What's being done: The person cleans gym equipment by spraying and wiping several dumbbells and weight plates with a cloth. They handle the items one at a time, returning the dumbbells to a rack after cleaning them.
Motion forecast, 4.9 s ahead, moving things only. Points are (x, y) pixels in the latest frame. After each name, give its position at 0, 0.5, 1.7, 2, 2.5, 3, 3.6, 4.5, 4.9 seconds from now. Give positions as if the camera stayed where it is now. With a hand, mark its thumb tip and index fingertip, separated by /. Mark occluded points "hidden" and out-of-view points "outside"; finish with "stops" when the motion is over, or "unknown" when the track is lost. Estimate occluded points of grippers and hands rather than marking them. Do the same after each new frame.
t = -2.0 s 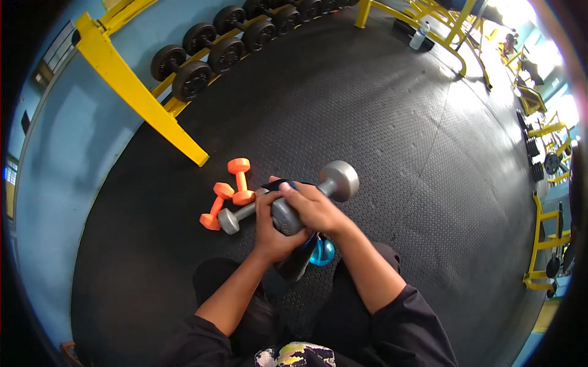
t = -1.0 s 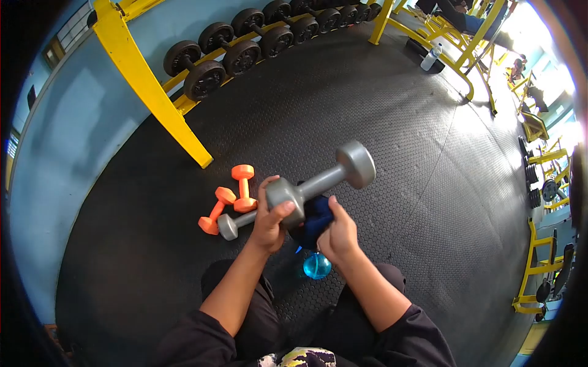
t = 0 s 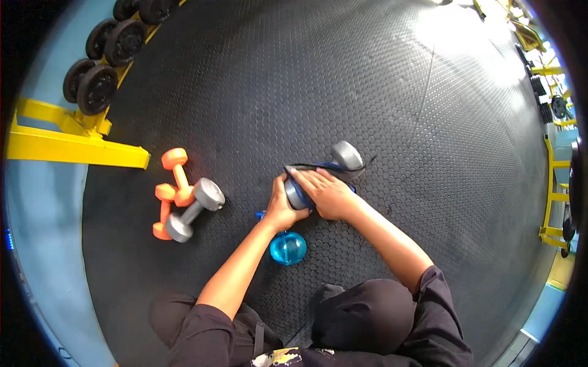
gray dumbbell: (322, 169) (315, 182) (283, 138) (263, 142) (243, 138) (155, 110) (133, 132) stops
blue and gray cloth: (323, 179) (330, 179) (297, 174) (294, 177) (295, 161) (295, 161) (295, 161) (299, 162) (297, 155)
left hand: (309, 211)/(287, 173) (307, 213)/(291, 171) (277, 156)/(257, 153) (260, 165)/(245, 168) (134, 241)/(133, 219) (114, 240)/(110, 227) (115, 218)/(114, 202) (191, 232)/(183, 210) (204, 210)/(193, 198)
right hand: (311, 200)/(295, 169) (336, 185)/(330, 167) (293, 158)/(292, 154) (293, 170)/(292, 143) (252, 182)/(238, 156) (166, 136)/(152, 123) (147, 142)/(132, 138) (287, 152)/(310, 145) (292, 159)/(299, 146)

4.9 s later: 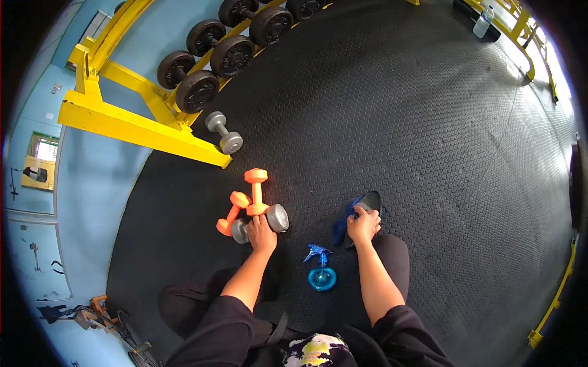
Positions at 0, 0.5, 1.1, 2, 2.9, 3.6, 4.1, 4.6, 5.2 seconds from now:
gray dumbbell: (260, 224) (267, 239) (272, 290) (248, 258) (207, 243) (197, 241) (216, 239) (260, 259) (256, 195)
blue and gray cloth: (356, 215) (349, 219) (347, 268) (311, 247) (343, 251) (281, 259) (292, 231) (347, 227) (287, 225)
left hand: (270, 229)/(264, 217) (277, 244)/(271, 230) (287, 315)/(293, 298) (257, 272)/(255, 265) (187, 237)/(189, 239) (174, 240)/(175, 245) (182, 230)/(192, 240) (142, 293)/(184, 228) (173, 244)/(198, 231)
right hand: (352, 218)/(360, 208) (344, 217)/(343, 214) (314, 349)/(306, 340) (263, 244)/(268, 239) outside/(261, 348) (244, 249)/(225, 247) (212, 303)/(234, 261) (332, 306)/(342, 218) (199, 324)/(168, 284)

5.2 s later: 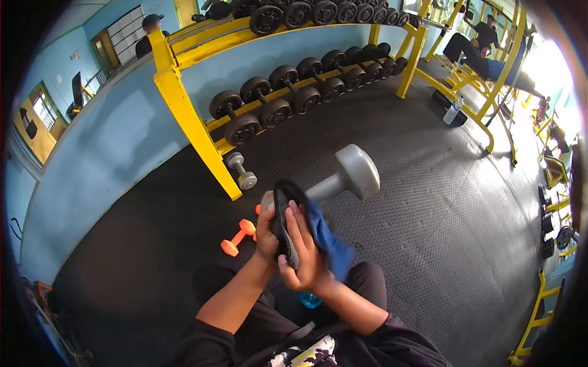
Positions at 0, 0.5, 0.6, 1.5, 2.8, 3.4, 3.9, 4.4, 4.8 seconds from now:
gray dumbbell: (323, 190) (306, 189) (305, 190) (319, 211) (304, 213) (297, 224) (276, 169) (255, 162) (257, 164)
blue and gray cloth: (311, 231) (288, 222) (300, 227) (350, 237) (318, 255) (324, 265) stops
left hand: (266, 207)/(289, 201) (251, 199)/(273, 196) (249, 200)/(276, 198) (299, 219)/(281, 194) (282, 206)/(277, 213) (299, 227)/(276, 227) (291, 239)/(287, 234) (277, 234)/(274, 228) (294, 234)/(294, 225)
right hand: (284, 259)/(292, 211) (282, 249)/(278, 214) (291, 252)/(289, 222) (327, 253)/(346, 205) (310, 254)/(313, 237) (288, 246)/(298, 221) (282, 192)/(272, 179) (266, 175)/(255, 169) (266, 190)/(262, 172)

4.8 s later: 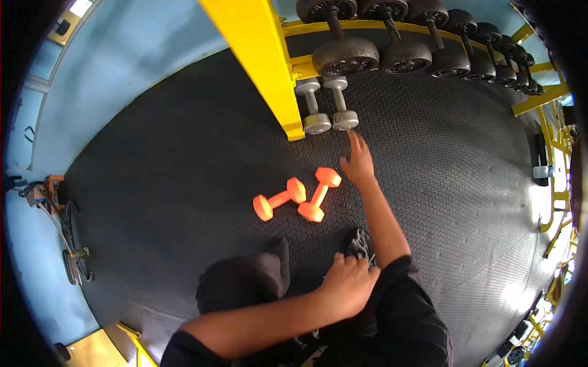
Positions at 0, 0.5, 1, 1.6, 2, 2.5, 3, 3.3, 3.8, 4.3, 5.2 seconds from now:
orange dumbbell: (319, 195) (319, 195) (319, 195) (319, 190) (327, 210) (371, 318) (349, 326) (336, 321) (356, 352) (369, 325) outside
blue and gray cloth: (360, 246) (360, 246) (360, 246) (345, 249) (373, 235) (404, 271) (377, 292) (376, 285) (392, 268) (429, 309) (361, 309)
left hand: (363, 289)/(368, 273) (294, 334)/(300, 323) (348, 237)/(351, 225) (325, 201)/(317, 191) (332, 219)/(324, 210) (366, 329)/(379, 309) (359, 335)/(363, 327) (349, 330)/(352, 318) (367, 361)/(383, 348) (392, 326)/(391, 314) outside/(409, 354)
right hand: (344, 159)/(349, 131) (292, 302)/(298, 292) (355, 261)/(367, 255) (372, 257)/(377, 255) (386, 264)/(394, 262) (417, 356)/(436, 333) (385, 343)/(388, 322) (363, 342)/(376, 322) (370, 364)/(402, 355) outside (428, 344)/(409, 347)

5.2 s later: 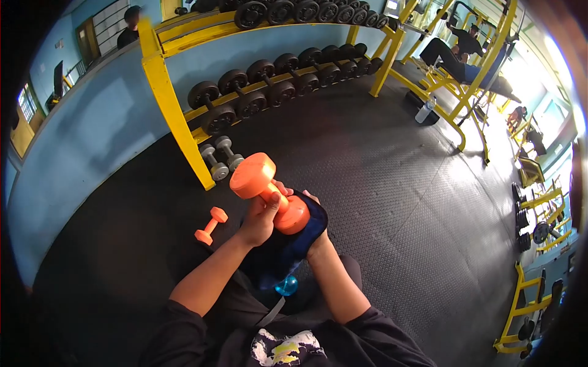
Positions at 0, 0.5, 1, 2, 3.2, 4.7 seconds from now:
orange dumbbell: (272, 195) (284, 188) (297, 204) (277, 169) (299, 184) (313, 201)
blue and gray cloth: (288, 246) (306, 208) (323, 200) (257, 205) (312, 215) (337, 203)
left hand: (276, 194)/(279, 185) (274, 184)/(288, 184) (263, 185)/(280, 192) (227, 180)/(245, 176) (260, 177)/(270, 175) (279, 192)/(286, 198)
right hand: (309, 193)/(288, 192) (303, 202)/(327, 183) (327, 199)/(332, 171) (247, 220)/(243, 192) (296, 228)/(301, 196) (319, 207)/(332, 196)

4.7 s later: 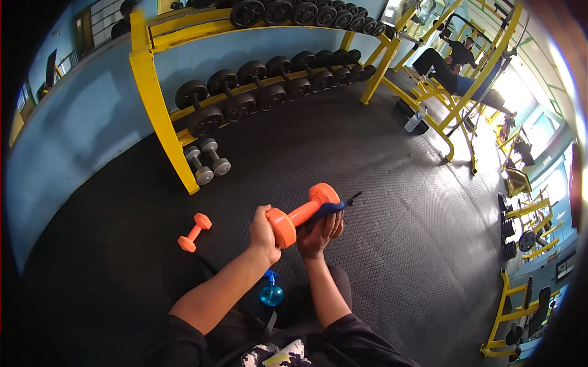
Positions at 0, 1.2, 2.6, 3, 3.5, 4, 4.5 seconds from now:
orange dumbbell: (302, 214) (277, 198) (228, 147) stops
orange dumbbell: (195, 232) (195, 232) (195, 232) (195, 232) (212, 235) (266, 252) (276, 318)
blue and gray cloth: (326, 214) (274, 254) (274, 254) (274, 254) (270, 241) (325, 237) (301, 301)
left hand: (268, 205)/(275, 211) (254, 212)/(252, 207) (233, 255)/(225, 242) (222, 233)/(219, 229) (218, 235)/(212, 233) (276, 246)/(272, 245) (291, 312)/(289, 307)
right hand: (309, 221)/(323, 209) (272, 224)/(276, 204) (236, 158)/(229, 147) (266, 225)/(270, 221) (278, 238)/(279, 238) (331, 243)/(321, 234) (304, 310)/(294, 290)

